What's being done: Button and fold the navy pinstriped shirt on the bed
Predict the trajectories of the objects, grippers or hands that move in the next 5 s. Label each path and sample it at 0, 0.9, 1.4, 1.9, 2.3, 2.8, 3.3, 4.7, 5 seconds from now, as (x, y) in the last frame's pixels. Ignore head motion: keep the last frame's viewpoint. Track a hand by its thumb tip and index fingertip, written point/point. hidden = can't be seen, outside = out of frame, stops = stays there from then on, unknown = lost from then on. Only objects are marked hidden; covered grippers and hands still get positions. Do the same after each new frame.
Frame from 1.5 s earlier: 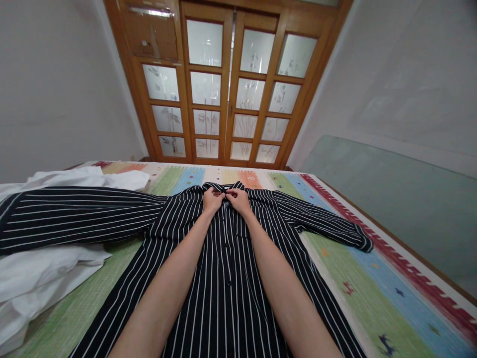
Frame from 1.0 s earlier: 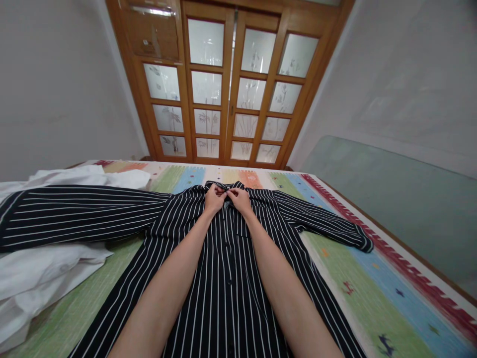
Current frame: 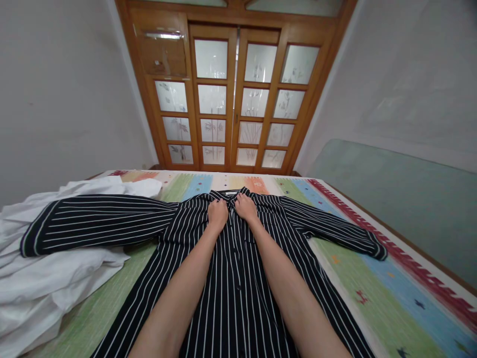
left hand: (225, 205)/(227, 205) (218, 200)/(216, 199) (219, 200)/(218, 196) (230, 220)/(232, 214) (226, 218)/(228, 211) (227, 213)/(223, 206) (227, 206)/(224, 201) (220, 195)/(215, 190) (220, 195)/(215, 190)
right hand: (237, 201)/(236, 197) (242, 203)/(238, 200) (236, 207)/(241, 201) (242, 207)/(238, 206) (231, 216)/(235, 213) (236, 218)/(239, 209) (242, 203)/(244, 201) (244, 197)/(251, 190) (245, 197)/(251, 192)

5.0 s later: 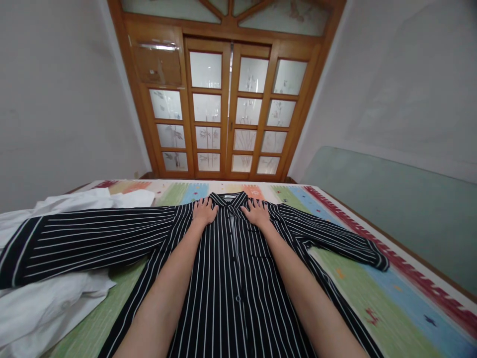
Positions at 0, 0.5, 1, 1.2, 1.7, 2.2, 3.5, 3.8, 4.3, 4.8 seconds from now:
navy pinstriped shirt: (230, 273) (230, 282) (231, 289) (230, 286) (230, 284) (233, 283) stops
left hand: (217, 206)/(211, 200) (217, 218)/(211, 210) (232, 233)/(228, 222) (229, 230)/(225, 219) (227, 228)/(225, 219) (228, 221)/(228, 219) (230, 219)/(232, 219) stops
right hand: (243, 207)/(249, 201) (244, 222)/(248, 212) (235, 227)/(235, 227) (233, 226)/(236, 223) (237, 220)/(236, 220) (239, 220)/(236, 220) (236, 217)/(231, 218) stops

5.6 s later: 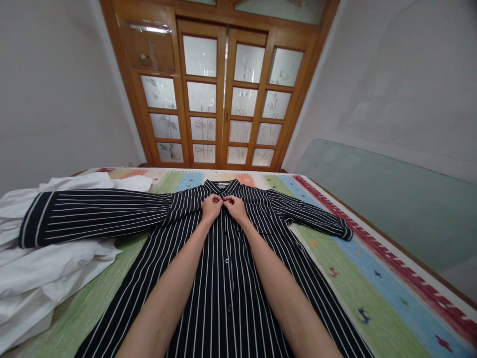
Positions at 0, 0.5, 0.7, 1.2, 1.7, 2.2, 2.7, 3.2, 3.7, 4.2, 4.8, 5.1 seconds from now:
navy pinstriped shirt: (224, 256) (225, 256) (225, 257) (225, 256) (225, 256) (224, 256) (224, 256) (224, 256) (224, 257) (222, 258) (219, 248) (218, 246)
left hand: (221, 202)/(222, 201) (222, 200)/(224, 203) (221, 201)/(223, 203) (220, 200)/(222, 203) (222, 202)/(223, 204) (220, 202)/(221, 198) (220, 202)/(224, 199) (221, 201)/(223, 198) (221, 205)/(220, 204) (219, 216)/(212, 207) (219, 208)/(213, 200) (219, 206)/(214, 198)
right hand: (225, 202)/(222, 200) (227, 203)/(221, 201) (227, 203)/(221, 201) (227, 203)/(221, 201) (226, 200)/(224, 202) (227, 201)/(225, 203) (226, 203)/(223, 202) (226, 201)/(223, 202) (227, 206)/(226, 202) (220, 207)/(220, 196) (218, 197)/(219, 191) (224, 196)/(219, 192)

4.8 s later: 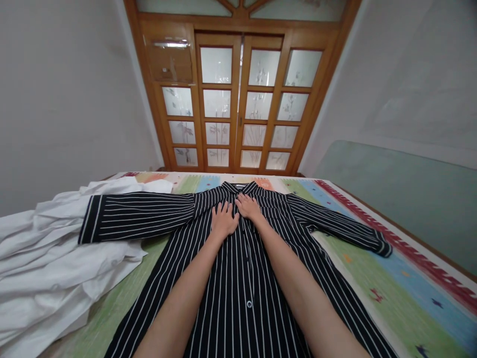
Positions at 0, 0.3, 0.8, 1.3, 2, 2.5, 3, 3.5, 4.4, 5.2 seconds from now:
left hand: (238, 213)/(231, 204) (238, 211)/(232, 203) (234, 216)/(239, 207) (237, 218)/(240, 213) (240, 214)/(240, 214) (240, 212)/(243, 213) (240, 212)/(242, 214) stops
right hand: (236, 201)/(237, 196) (242, 201)/(237, 197) (238, 220)/(244, 209) (248, 211)/(245, 212) (247, 210)/(243, 211) (245, 211)/(241, 212) (244, 211)/(241, 214) (248, 210)/(240, 213) (247, 212)/(240, 216) (244, 213)/(242, 214)

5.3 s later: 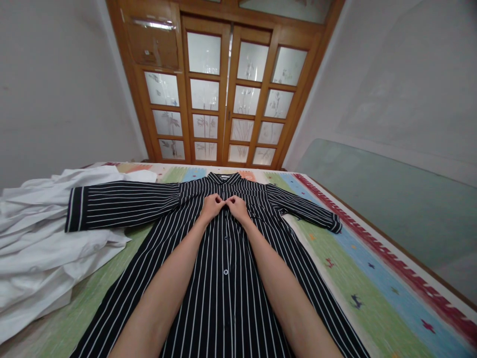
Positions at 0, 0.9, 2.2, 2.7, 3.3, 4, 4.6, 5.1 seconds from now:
left hand: (223, 202)/(223, 204) (222, 203)/(225, 203) (227, 220)/(230, 220) (224, 217)/(228, 217) stops
right hand: (228, 201)/(225, 203) (228, 203)/(223, 203) (232, 213)/(229, 217) (232, 212)/(229, 217) (230, 215)/(229, 216) (230, 215)/(229, 218) (226, 221)/(228, 219) (229, 219)/(227, 219)

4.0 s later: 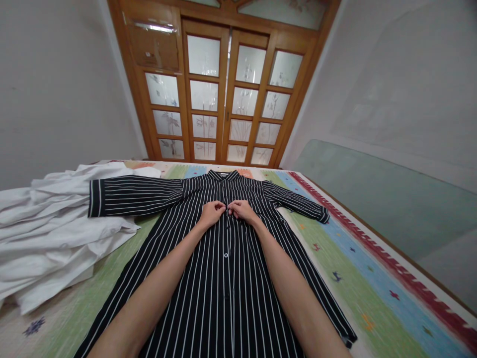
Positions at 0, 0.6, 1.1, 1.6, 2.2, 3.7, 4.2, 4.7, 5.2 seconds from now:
left hand: (224, 208)/(227, 209) (227, 207)/(226, 210) (226, 208)/(225, 210) (223, 208)/(224, 210) (221, 211)/(224, 211) (226, 226)/(227, 228) (227, 227)/(229, 228) (227, 230)/(227, 229) (225, 232)/(227, 233)
right hand: (229, 207)/(228, 210) (225, 212)/(227, 211) (228, 211)/(226, 211) (227, 209)/(228, 211) (225, 212)/(224, 212) (235, 223)/(232, 231) (231, 226)/(228, 230) (231, 227)/(226, 230) (230, 231)/(226, 232)

